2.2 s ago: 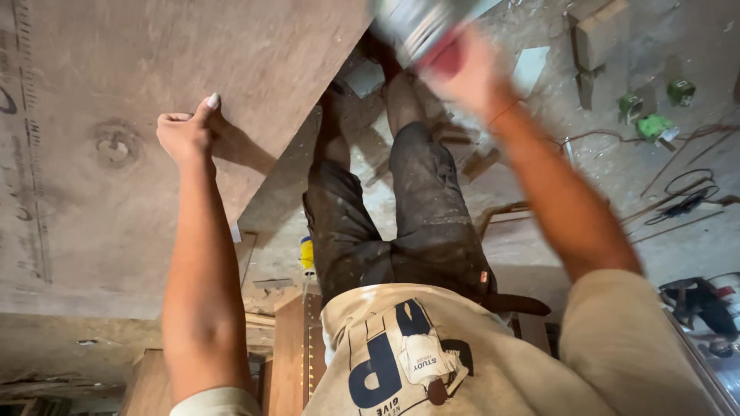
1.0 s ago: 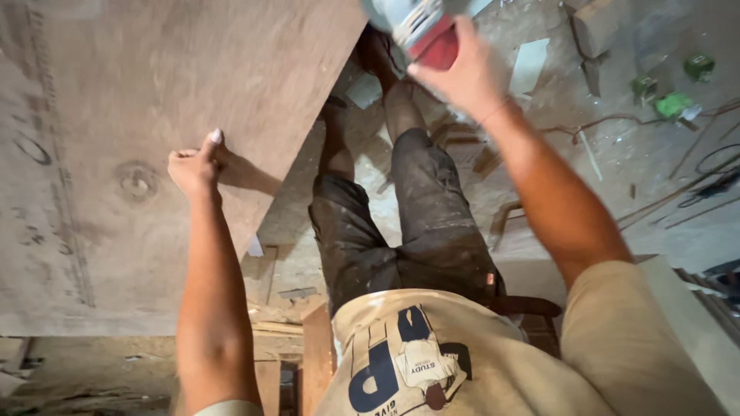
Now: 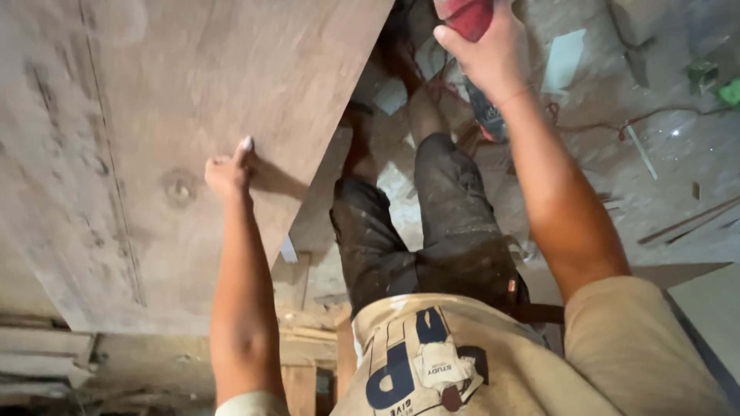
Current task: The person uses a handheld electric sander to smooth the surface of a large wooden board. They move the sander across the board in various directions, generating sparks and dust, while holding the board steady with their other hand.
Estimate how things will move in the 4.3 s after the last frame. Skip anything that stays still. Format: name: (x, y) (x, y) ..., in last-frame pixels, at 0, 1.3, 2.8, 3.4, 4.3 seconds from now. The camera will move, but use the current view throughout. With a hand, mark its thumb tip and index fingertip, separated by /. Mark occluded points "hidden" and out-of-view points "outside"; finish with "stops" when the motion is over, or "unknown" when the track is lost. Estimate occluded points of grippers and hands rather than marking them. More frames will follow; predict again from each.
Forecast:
red and silver electric disc sander: (466, 18) (263, 216) (225, 90) (206, 229) (189, 200)
left hand: (246, 140)/(230, 161) (349, 256)/(343, 254) (285, 235)/(285, 223) (199, 230)/(218, 223) (169, 217)/(191, 197)
right hand: (439, 30)/outside (279, 224)/(263, 208) (225, 114)/(227, 77) (214, 233)/(199, 215) (205, 197)/(191, 189)

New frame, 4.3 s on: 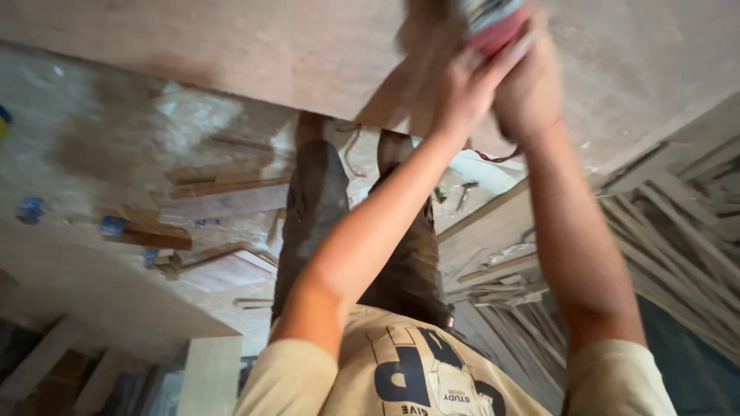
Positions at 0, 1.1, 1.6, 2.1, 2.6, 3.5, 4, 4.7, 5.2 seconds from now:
red and silver electric disc sander: (497, 32) outside (457, 7) outside (514, 89) outside (397, 74) (469, 64) (477, 66)
left hand: (529, 38)/(511, 47) outside (486, 18)/(474, 21) (487, 15)/(448, 60) (535, 103)/(492, 96) (386, 18)/outside (418, 86)/(403, 86) (490, 84)/(455, 116) (512, 75)/(503, 71)

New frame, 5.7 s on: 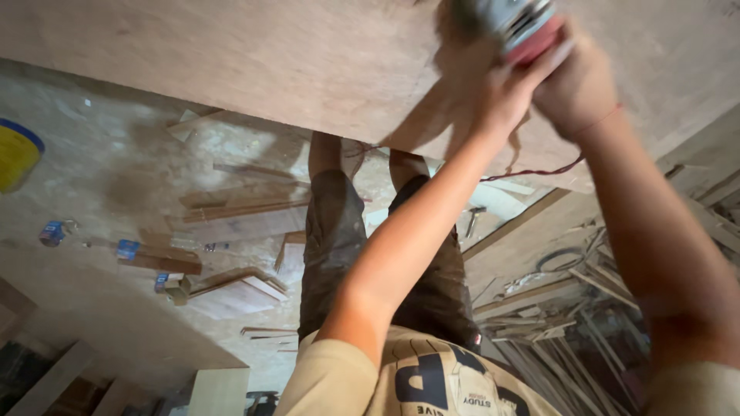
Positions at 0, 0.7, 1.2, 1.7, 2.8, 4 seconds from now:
red and silver electric disc sander: (532, 40) (529, 16) outside outside (431, 6) (405, 104)
left hand: (553, 57)/(543, 49) (556, 27)/(551, 23) outside outside/(415, 27) (455, 22)/(415, 43) (426, 116)/(416, 118)
right hand: (515, 66)/(542, 33) (523, 48)/(530, 21) outside (397, 11)/outside (407, 28)/(436, 17) (394, 119)/(412, 97)

